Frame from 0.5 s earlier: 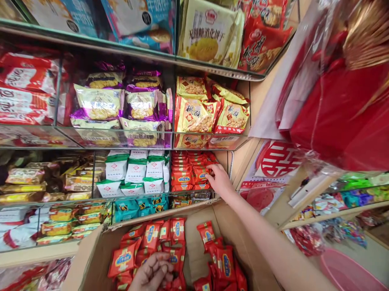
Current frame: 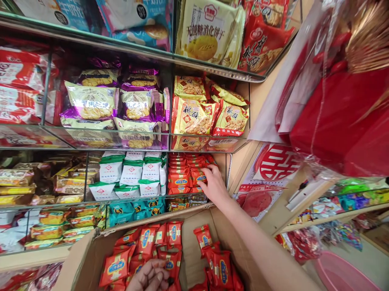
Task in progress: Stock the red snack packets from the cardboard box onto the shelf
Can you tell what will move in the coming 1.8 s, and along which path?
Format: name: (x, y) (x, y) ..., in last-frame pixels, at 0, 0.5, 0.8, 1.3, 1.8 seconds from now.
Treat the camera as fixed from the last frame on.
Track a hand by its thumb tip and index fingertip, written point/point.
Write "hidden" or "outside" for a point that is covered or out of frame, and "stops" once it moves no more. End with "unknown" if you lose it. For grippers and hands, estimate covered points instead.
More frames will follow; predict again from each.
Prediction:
red snack packet with a blue and gold label: (204, 238) (204, 238) (201, 247) (198, 251) (174, 266)
right hand: (200, 181)/(201, 169) (186, 256)/(185, 251) (206, 258)/(199, 238) (194, 259)/(198, 244) (181, 254)/(176, 247)

